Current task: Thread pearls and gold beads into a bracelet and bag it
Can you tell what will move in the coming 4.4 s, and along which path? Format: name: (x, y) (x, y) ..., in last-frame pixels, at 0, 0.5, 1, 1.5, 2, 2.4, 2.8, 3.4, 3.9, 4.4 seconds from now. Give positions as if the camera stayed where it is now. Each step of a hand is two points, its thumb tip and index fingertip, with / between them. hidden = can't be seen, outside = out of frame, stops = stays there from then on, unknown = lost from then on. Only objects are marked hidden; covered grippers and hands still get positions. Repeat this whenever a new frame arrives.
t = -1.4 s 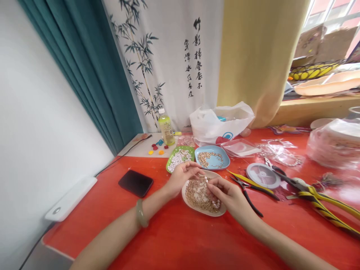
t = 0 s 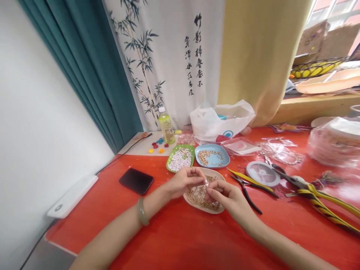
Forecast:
left hand: (206, 180)/(204, 179) (205, 178)/(203, 177) (194, 172)/(196, 172) (184, 171)/(186, 171) (181, 173)/(184, 172) (182, 170)/(183, 170) (196, 168)/(197, 166) (202, 175)/(201, 172) (204, 178)/(202, 174) (202, 176)/(201, 175)
right hand: (207, 188)/(209, 195) (206, 191)/(208, 197) (208, 189)/(209, 196) (207, 189)/(209, 195) (206, 188)/(209, 194) (206, 187)/(209, 194) (206, 186)/(207, 193) (206, 187)/(209, 193) (206, 187)/(208, 193) (207, 183)/(208, 181)

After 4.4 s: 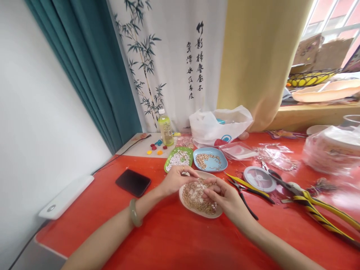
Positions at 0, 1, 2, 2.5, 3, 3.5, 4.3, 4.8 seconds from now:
pearl and gold bead strand: (213, 205) (209, 203) (206, 185) (202, 167) (202, 146) (198, 151) (184, 161) (188, 168)
left hand: (200, 179)/(199, 178) (200, 178)/(199, 177) (207, 161)/(206, 161) (210, 140)/(211, 145) (201, 131)/(199, 134) (194, 130)/(192, 131) (175, 129)/(175, 130) (177, 132)/(175, 135)
right hand: (204, 187)/(205, 184) (203, 188)/(201, 186) (205, 167)/(203, 172) (210, 136)/(209, 138) unknown

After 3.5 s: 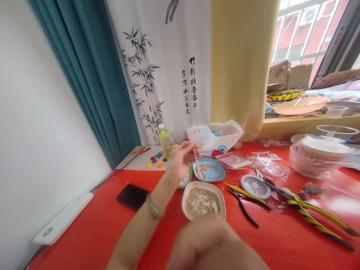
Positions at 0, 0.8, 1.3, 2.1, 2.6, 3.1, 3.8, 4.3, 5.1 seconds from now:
pearl and gold bead strand: (197, 163) (185, 172) (189, 179) (195, 172) (199, 172) (200, 172) (197, 173) (199, 179) (210, 188)
left hand: (193, 144)/(191, 146) (175, 144)/(176, 145) (177, 146)/(176, 149) (180, 149)/(181, 148) (184, 150)/(184, 149) (183, 149)/(184, 149) (178, 147)/(178, 148) (192, 148)/(190, 149) (207, 170)/(218, 171)
right hand: (214, 264)/(200, 213) (198, 184)/(188, 187) (198, 196)/(193, 200) (208, 196)/(207, 199) (213, 196)/(213, 200) (215, 189)/(215, 199) (212, 188)/(209, 192) (210, 186)/(210, 191) (226, 180)/(225, 180)

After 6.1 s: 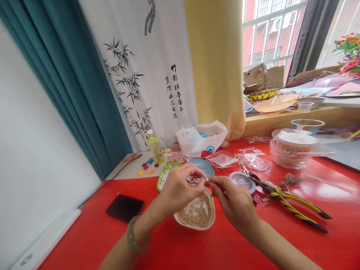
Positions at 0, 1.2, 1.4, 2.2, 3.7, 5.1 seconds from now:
pearl and gold bead strand: (200, 182) (201, 194) (192, 190) (190, 180) (187, 176) (193, 172)
left hand: (201, 181)/(205, 180) (201, 171)/(206, 171) (192, 162)/(193, 154) (190, 161)/(186, 158) (175, 150)/(172, 152) (178, 153)/(175, 155)
right hand: (213, 183)/(209, 183) (212, 182)/(208, 183) (209, 181)/(206, 183) (187, 153)/(187, 159) (200, 192)/(192, 195) (210, 190)/(212, 200)

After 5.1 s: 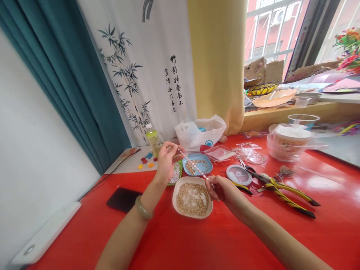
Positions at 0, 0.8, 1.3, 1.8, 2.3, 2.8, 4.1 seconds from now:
pearl and gold bead strand: (193, 164) (197, 167) (198, 168) (205, 175) (203, 172) (202, 171) (206, 174)
left hand: (178, 146)/(175, 148) (183, 148)/(180, 150) (186, 148)/(183, 151) (189, 150)/(185, 153) (189, 151)/(186, 153) (192, 153)/(187, 155) (198, 157)/(193, 160)

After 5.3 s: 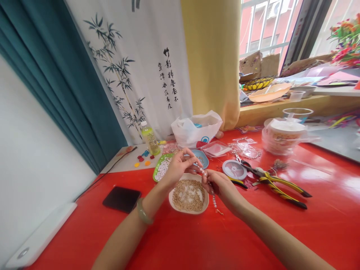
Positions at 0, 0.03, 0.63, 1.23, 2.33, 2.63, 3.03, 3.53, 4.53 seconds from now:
pearl and gold bead strand: (211, 190) (212, 191) (216, 192) (218, 196) (222, 200) (222, 199) (223, 199) (211, 197) (206, 193)
left hand: (199, 157)/(193, 159) (199, 157)/(193, 160) (202, 160)/(198, 163) (205, 163)/(202, 166) (206, 166)/(205, 169) (207, 166)/(205, 169) (207, 167)/(206, 170) (208, 169)/(205, 172) (192, 188)/(194, 186)
right hand: (208, 180)/(208, 183) (208, 180)/(208, 183) (208, 179)/(207, 183) (210, 177)/(207, 182) (210, 177)/(207, 182) (210, 173)/(204, 182) (210, 174)/(209, 183) (210, 165)/(207, 163) (204, 169)/(202, 166)

